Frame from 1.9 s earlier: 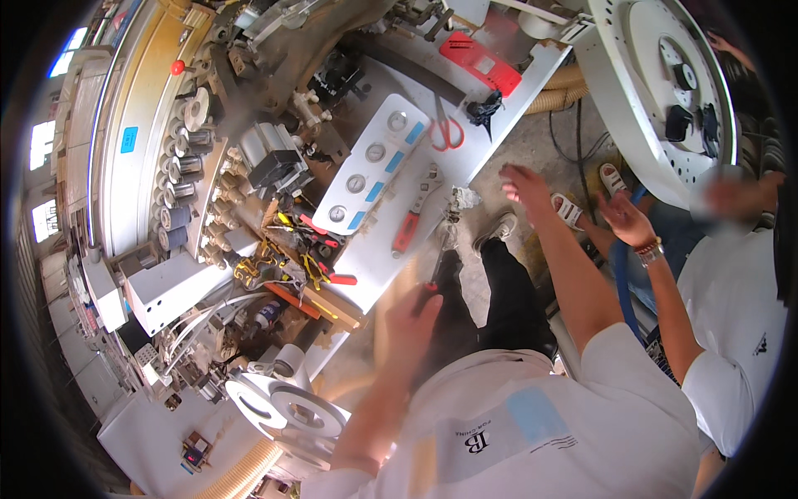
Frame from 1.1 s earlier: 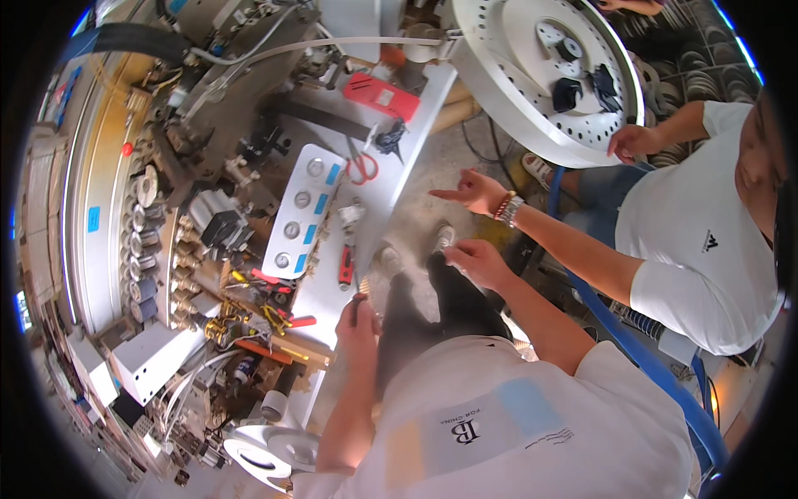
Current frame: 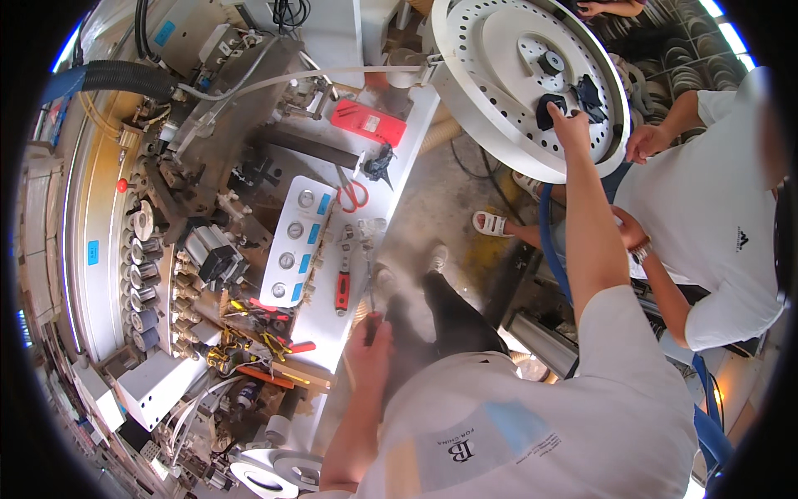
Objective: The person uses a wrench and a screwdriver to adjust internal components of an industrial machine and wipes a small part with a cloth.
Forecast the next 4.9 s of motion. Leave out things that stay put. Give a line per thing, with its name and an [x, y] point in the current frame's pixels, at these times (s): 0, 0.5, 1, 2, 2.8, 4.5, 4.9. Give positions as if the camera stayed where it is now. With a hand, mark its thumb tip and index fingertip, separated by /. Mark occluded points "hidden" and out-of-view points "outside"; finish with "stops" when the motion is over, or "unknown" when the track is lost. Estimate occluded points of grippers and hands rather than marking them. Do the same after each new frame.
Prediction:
screwdriver with red and black handle: [372, 302] [424, 285] [430, 290] [403, 357] [334, 367] [343, 315] [350, 294]
black cloth: [550, 111] [526, 138] [487, 215] [445, 283] [395, 221] [377, 207] [377, 207]
left hand: [386, 326]/[382, 317] [429, 315]/[421, 302] [427, 314]/[420, 300] [387, 394]/[391, 381] [354, 388]/[356, 381] [359, 323]/[355, 327] [367, 298]/[366, 297]
right hand: [551, 105]/[576, 113] [544, 145]/[546, 146] [509, 214]/[504, 211] [454, 291]/[443, 279] [403, 217]/[403, 214] [360, 268]/[367, 263] [365, 280]/[368, 270]

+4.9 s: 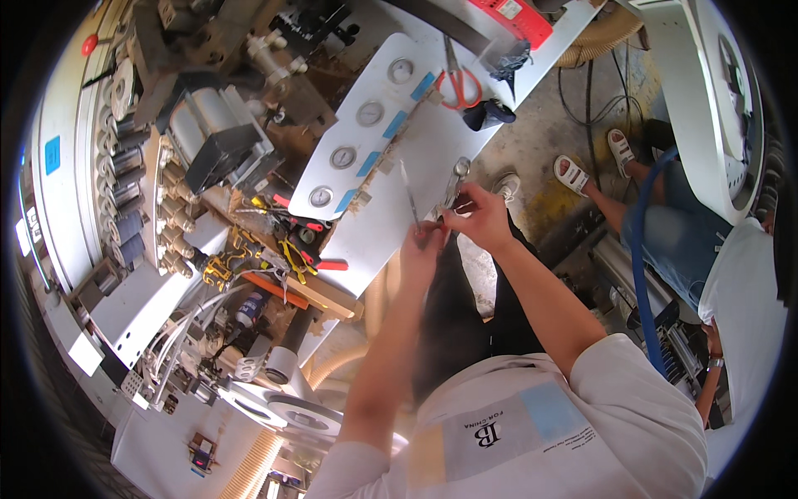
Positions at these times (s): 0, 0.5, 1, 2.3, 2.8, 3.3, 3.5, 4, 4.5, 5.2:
screwdriver with red and black handle: [416, 217] [409, 239] [409, 243] [416, 276] [413, 273] [433, 280] [441, 283] [446, 283] stops
adjustable wrench with red handle: [449, 200] [534, 201] [546, 215] [554, 229] [562, 229] [564, 232] stops
left hand: [439, 230]/[435, 226] [401, 264]/[386, 245] [389, 266]/[382, 242] [394, 304]/[383, 277] [391, 307]/[380, 278] [412, 308]/[404, 279] [421, 312]/[413, 283] [422, 313]/[413, 285] [428, 312]/[421, 282] [423, 312]/[414, 284]
right hand: [448, 210]/[454, 196] [521, 213]/[520, 195] [522, 222]/[524, 200] [515, 241]/[525, 213] [529, 229]/[531, 215] [529, 237]/[534, 219] [530, 240]/[537, 221] [535, 245]/[541, 220] [539, 243]/[546, 223] [536, 241]/[539, 226]

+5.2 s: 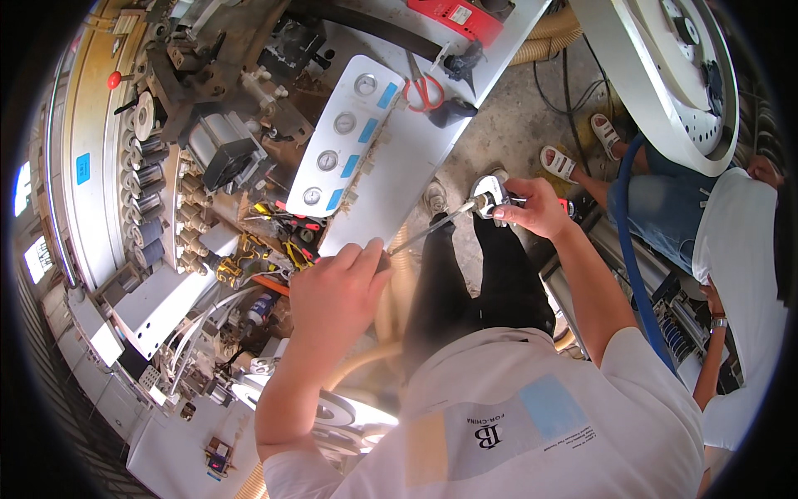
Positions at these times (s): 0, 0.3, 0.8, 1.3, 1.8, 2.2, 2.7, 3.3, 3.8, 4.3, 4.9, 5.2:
screwdriver with red and black handle: [404, 245] [406, 247] [395, 251] [338, 238] [374, 271] [372, 266] [383, 237] [227, 262] [326, 213] [363, 99] outside outside
adjustable wrench with red handle: [520, 201] [520, 204] [517, 204] [498, 198] [419, 189] [400, 179] stops
left hand: [386, 271]/[376, 248] [388, 276]/[377, 256] [377, 280]/[366, 259] [350, 258]/[352, 252] [382, 296]/[380, 292] [386, 296]/[384, 292] [373, 266]/[394, 258] [255, 270]/[251, 262] [355, 255]/[346, 236] [282, 182]/[281, 161] unknown
right hand: [496, 212]/[502, 201] [494, 221]/[502, 202] [487, 224]/[497, 196] [476, 192]/[484, 182] [415, 172]/[417, 168] [410, 168]/[411, 169] [418, 137]/[414, 120] [604, 199]/[600, 204] [430, 205]/[420, 195] [382, 114]/[356, 89] outside unknown

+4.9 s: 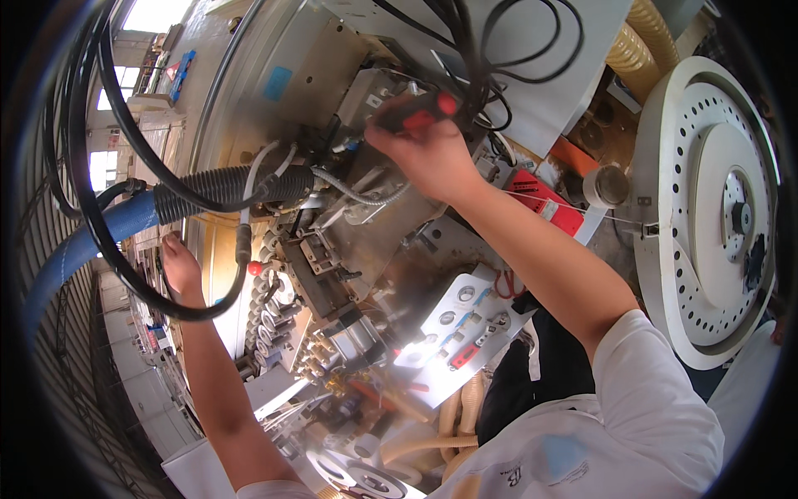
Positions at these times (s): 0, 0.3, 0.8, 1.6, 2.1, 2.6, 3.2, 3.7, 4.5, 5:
screwdriver with red and black handle: [380, 127] [361, 100] [344, 101] [342, 102] [342, 101] [347, 98] [350, 91] hidden hidden hidden
right hand: [372, 134]/[378, 123] [351, 90]/[361, 102] [341, 84]/[348, 94] [342, 69]/[351, 90] [340, 70]/[373, 63] [342, 76]/[377, 50] [346, 70]/[386, 40] [342, 72]/[379, 42] [343, 67]/[371, 43] [346, 72]/[364, 45]

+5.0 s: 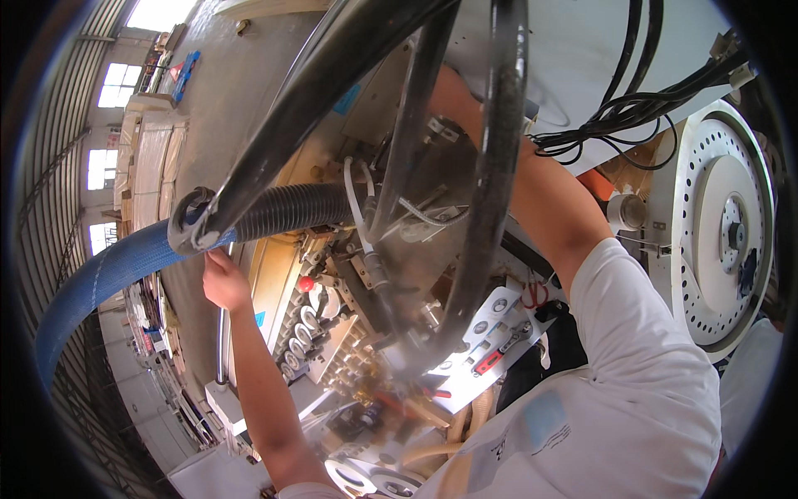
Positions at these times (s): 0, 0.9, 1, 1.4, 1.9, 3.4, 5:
screwdriver with red and black handle: hidden hidden hidden hidden hidden [423, 88] [508, 426]
left hand: [211, 246]/[221, 248] [211, 254]/[220, 255] [215, 240]/[223, 244] [215, 252]/[216, 250] [213, 256]/[219, 256] [212, 250]/[221, 253] [521, 406]/[507, 383]
right hand: [400, 91]/[415, 65] [392, 90]/[410, 68] [404, 81]/[417, 59] [399, 90]/[418, 67] [399, 94]/[421, 70] [418, 89]/[439, 71] [561, 373]/[541, 374]

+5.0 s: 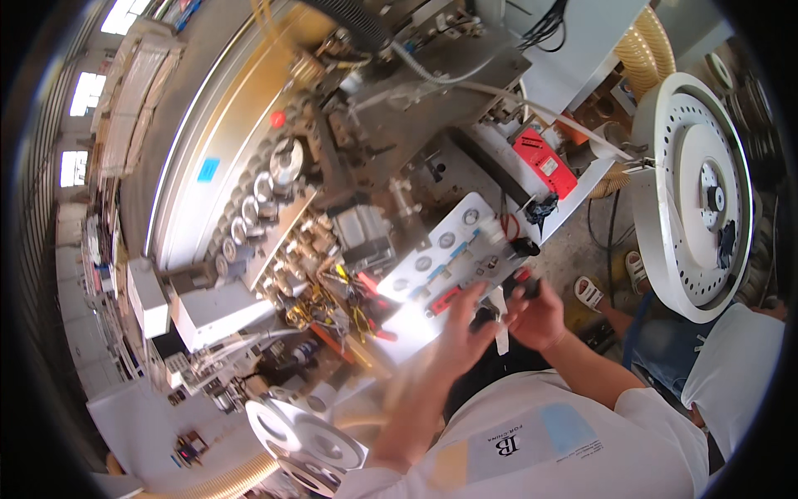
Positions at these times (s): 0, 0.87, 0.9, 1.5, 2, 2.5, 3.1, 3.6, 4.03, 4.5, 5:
screwdriver with red and black handle: [501, 297] [330, 392] [333, 388] [301, 308] [318, 312] [336, 317] stops
long thin hex key: hidden hidden hidden hidden hidden hidden hidden [371, 333] [399, 347] [391, 354] [368, 361]
left hand: [495, 321]/[480, 289] [383, 390]/[384, 383] [382, 386]/[382, 380] [356, 284]/[344, 277] [356, 262]/[358, 260] [354, 261]/[355, 260] [345, 274]/[342, 271] [342, 327]/[349, 322] [379, 350]/[388, 349] [366, 356]/[371, 353] [354, 365]/[358, 362]
right hand: [546, 281]/[522, 279] [514, 277]/[524, 275] [524, 291]/[534, 289] [529, 345]/[534, 339] [545, 344]/[547, 338] [544, 343]/[547, 337] [537, 340]/[540, 336] [464, 323]/[464, 323] [447, 350]/[450, 352] [441, 369]/[448, 379] [465, 371]/[461, 352]

